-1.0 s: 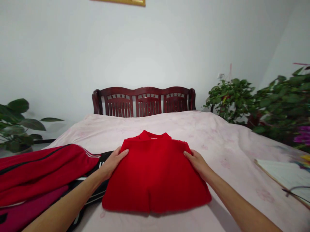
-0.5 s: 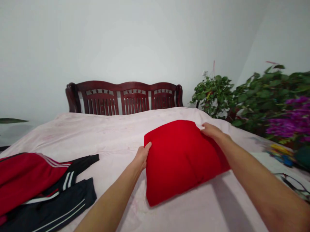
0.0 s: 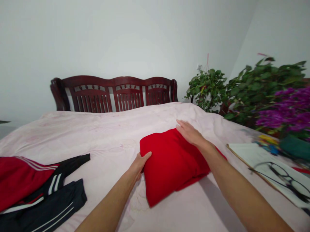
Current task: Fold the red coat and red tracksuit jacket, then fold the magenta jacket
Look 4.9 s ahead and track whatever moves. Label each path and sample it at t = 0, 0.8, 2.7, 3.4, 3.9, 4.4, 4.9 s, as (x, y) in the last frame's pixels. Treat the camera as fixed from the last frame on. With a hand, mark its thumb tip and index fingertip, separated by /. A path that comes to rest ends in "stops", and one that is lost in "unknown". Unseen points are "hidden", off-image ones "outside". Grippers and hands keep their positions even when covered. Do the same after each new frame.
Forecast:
folded red coat: (177, 162) (176, 160) (191, 148) (189, 155) stops
left hand: (153, 151)/(152, 150) (158, 163)/(156, 158) outside outside outside outside outside
right hand: (177, 129)/(177, 123) (197, 142)/(203, 146) (177, 165)/(166, 156) (156, 192)/(156, 177) (154, 196)/(154, 180) stops

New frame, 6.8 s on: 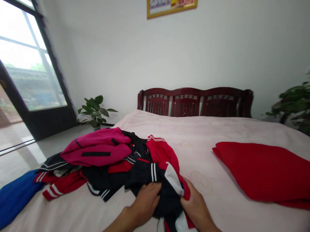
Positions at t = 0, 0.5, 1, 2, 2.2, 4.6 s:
red, navy and white tracksuit jacket: (162, 180) (187, 172) (188, 167) (192, 168) (190, 167) (182, 180)
left hand: (159, 196)/(167, 186) (145, 167)/(150, 161) (137, 149)/(139, 144) (137, 149)/(139, 146) (138, 146)/(138, 143) (129, 157)/(129, 153)
right hand: (186, 194)/(184, 173) (225, 182)/(230, 179) (225, 186)/(230, 180) stops

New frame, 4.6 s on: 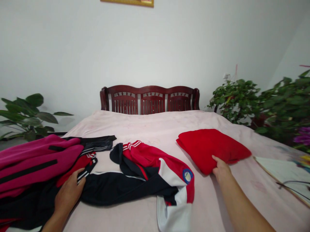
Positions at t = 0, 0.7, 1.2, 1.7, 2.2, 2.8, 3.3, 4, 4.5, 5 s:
red, navy and white tracksuit jacket: (153, 177) (151, 176) (151, 175) (151, 176) (159, 173) (171, 164) (160, 171) (135, 155) (135, 157) (142, 170)
left hand: (84, 175)/(84, 170) (84, 175)/(84, 169) (83, 176)/(85, 169) (82, 177)/(85, 170) (93, 181)/(98, 173) (121, 149)/(121, 147) (125, 161)/(128, 157) (100, 167)/(98, 167) (104, 161)/(104, 161) (90, 181)/(90, 177)

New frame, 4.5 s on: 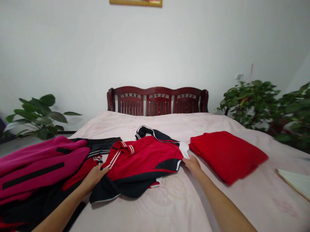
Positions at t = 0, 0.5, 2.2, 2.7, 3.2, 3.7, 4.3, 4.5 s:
red, navy and white tracksuit jacket: (140, 162) (149, 177) (157, 191) (145, 162) (146, 161) (149, 153) (146, 163) (145, 163)
left hand: (110, 166)/(109, 165) (95, 187)/(95, 181) unknown

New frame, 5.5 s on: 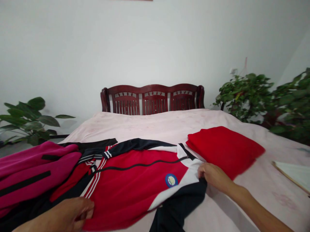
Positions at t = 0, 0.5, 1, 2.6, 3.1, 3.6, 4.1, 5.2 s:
red, navy and white tracksuit jacket: (140, 180) (139, 180) (139, 177) (145, 178) (141, 183) (142, 190) (143, 195) (139, 194)
right hand: (205, 173)/(199, 178) (183, 170)/(179, 162) (184, 170)/(180, 164) (193, 166)/(191, 161) (196, 222)/(179, 207) outside (208, 178)/(200, 171) (196, 181)/(194, 170)

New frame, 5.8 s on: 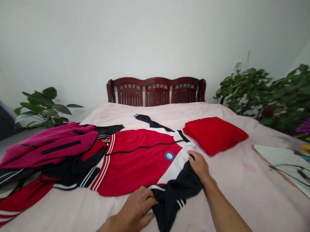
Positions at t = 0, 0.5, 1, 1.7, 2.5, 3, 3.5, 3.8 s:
red, navy and white tracksuit jacket: (143, 161) (143, 159) (142, 160) (142, 160) (143, 159) (141, 154) (144, 150) (144, 150)
left hand: (152, 213)/(159, 206) (97, 196)/(107, 185) (101, 194)/(105, 185) (117, 190)/(122, 182) (116, 192)/(122, 189) (107, 169)/(108, 169) (118, 152)/(119, 149) (137, 200)/(146, 184)
right hand: (190, 156)/(187, 151) (187, 214)/(164, 187) (177, 205)/(168, 199) (171, 159)/(167, 164) (189, 191)/(173, 178) (177, 159)/(172, 158) (175, 148)/(172, 141) (184, 161)/(179, 146)

